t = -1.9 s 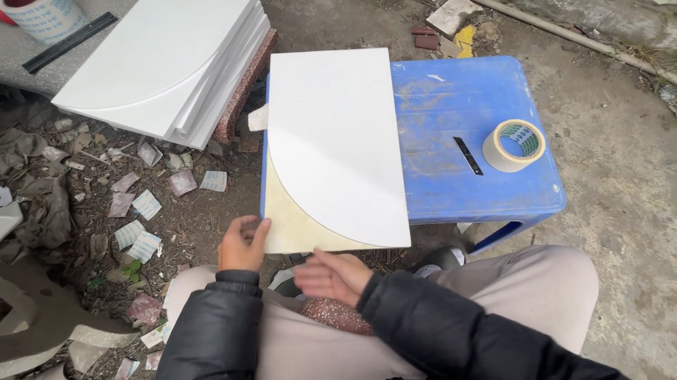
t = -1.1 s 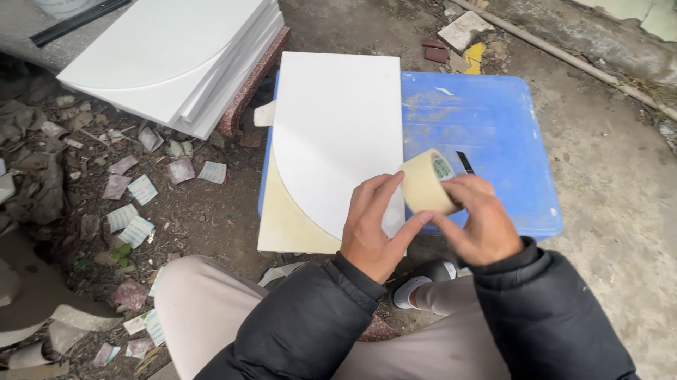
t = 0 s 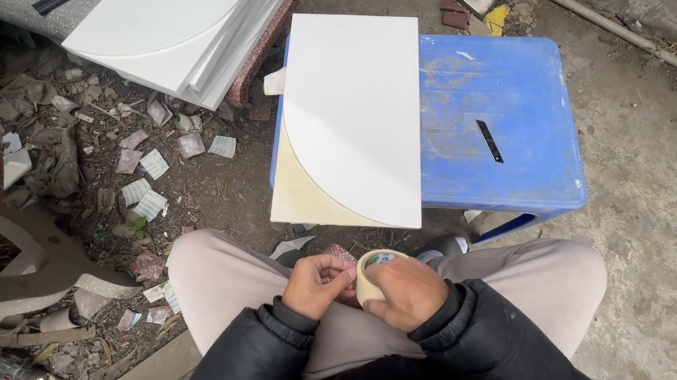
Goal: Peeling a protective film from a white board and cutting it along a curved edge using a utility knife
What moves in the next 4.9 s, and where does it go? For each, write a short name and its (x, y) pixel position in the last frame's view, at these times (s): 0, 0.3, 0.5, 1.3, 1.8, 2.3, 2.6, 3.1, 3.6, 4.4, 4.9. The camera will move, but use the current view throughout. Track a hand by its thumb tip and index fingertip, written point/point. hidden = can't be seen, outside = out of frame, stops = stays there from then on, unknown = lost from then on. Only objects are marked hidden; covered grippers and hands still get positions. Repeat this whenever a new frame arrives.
white board with a masking-taped curved corner: (350, 119) (350, 119) (350, 119) (350, 119) (350, 119) (350, 119) (350, 119) (350, 119) (350, 119) (348, 118) (355, 99)
roll of cream masking tape: (381, 277) (391, 247) (409, 230) (424, 212) (418, 214) (423, 212) (443, 206) (549, 146) stops
short strip of masking tape: hidden hidden hidden (376, 212) (378, 224) (381, 229) (331, 212) (369, 239) (404, 255) (418, 254) (438, 207)
left hand: (356, 272)/(355, 272) (364, 231)/(364, 233) (376, 220)/(377, 217) (344, 200)/(338, 187) (391, 214)/(376, 213) (396, 213)/(391, 213) (338, 187)/(335, 187) (368, 241)/(375, 225) (401, 255)/(400, 237) (381, 226)/(366, 207) (425, 193)/(387, 178)
right hand: (369, 302)/(386, 293) (381, 256)/(385, 250) (395, 243)/(398, 233) (397, 219)/(430, 224) (404, 216)/(415, 221) (405, 217)/(415, 229) (464, 189)/(457, 198) (490, 151)/(510, 133) (408, 256)/(411, 246) (429, 245)/(431, 241) (451, 196)/(458, 197)

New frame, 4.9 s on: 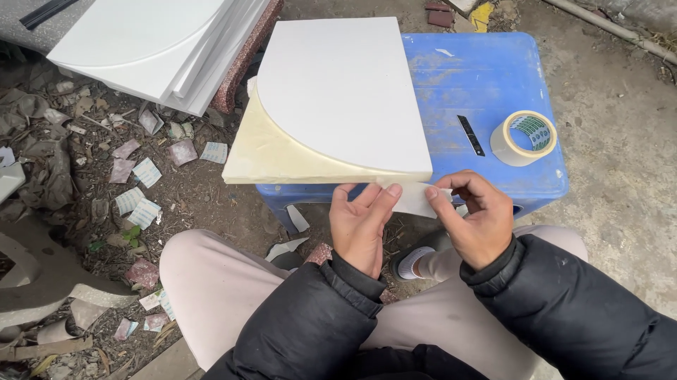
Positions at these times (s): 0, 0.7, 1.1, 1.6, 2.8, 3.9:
short strip of masking tape: (417, 199) (420, 174) stops
left hand: (402, 186)/(368, 174) (408, 164)/(369, 159) (404, 161)/(369, 161) (409, 154)/(372, 156) (396, 150)/(370, 160) (409, 151)/(374, 159)
right hand: (429, 188)/(436, 189) (430, 159)/(437, 161) (430, 159)/(437, 160) (432, 157)/(438, 159) (433, 154)/(438, 156) (437, 154)/(447, 153)

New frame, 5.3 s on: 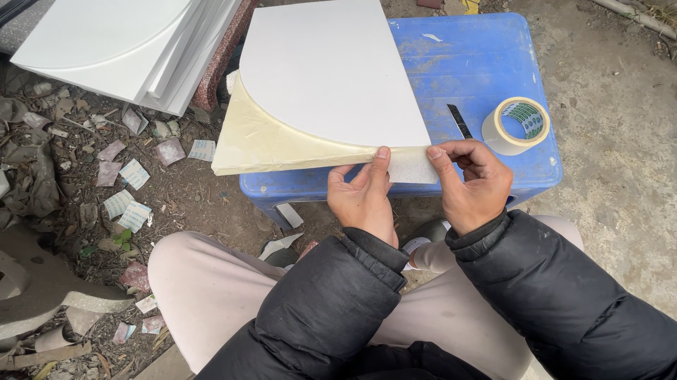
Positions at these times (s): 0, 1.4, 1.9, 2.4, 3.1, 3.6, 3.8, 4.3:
white board with a masking-taped curved corner: (320, 83) (304, 68) (307, 80) (313, 118) (319, 113) (322, 112) stops
short strip of masking tape: (410, 165) (398, 136) (384, 162) (406, 210) (425, 226) (440, 220) (446, 215) (445, 220)
left hand: (390, 148)/(361, 154) (369, 121)/(341, 136) (358, 140)/(328, 148) (366, 177)/(311, 151) (433, 214)/(415, 175) (453, 209)/(441, 207) (466, 202)/(455, 203) (466, 208)/(449, 208)
right hand: (431, 145)/(437, 147) (456, 83)/(409, 95) (366, 91)/(357, 100) (385, 120)/(372, 135) (407, 130)/(397, 141) (410, 158)/(415, 151) (413, 160)/(418, 152) (426, 185)/(430, 177)

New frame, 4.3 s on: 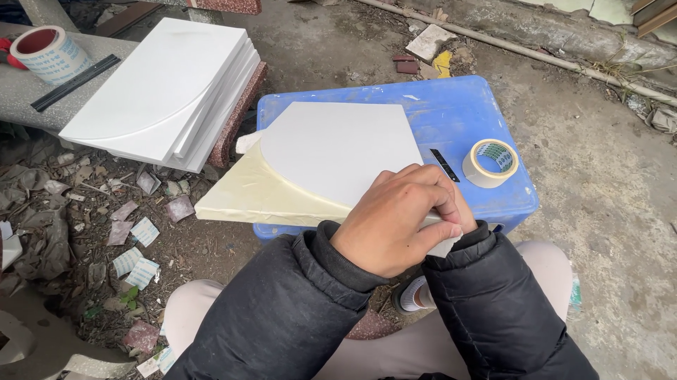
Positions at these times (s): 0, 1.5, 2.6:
short strip of masking tape: (441, 239) (430, 236) (418, 238)
left hand: (456, 227)/(443, 228) (419, 219)/(409, 217) (381, 221)/(371, 220)
right hand: (423, 219)/(426, 212) (407, 175)/(389, 176) (408, 180)/(393, 179)

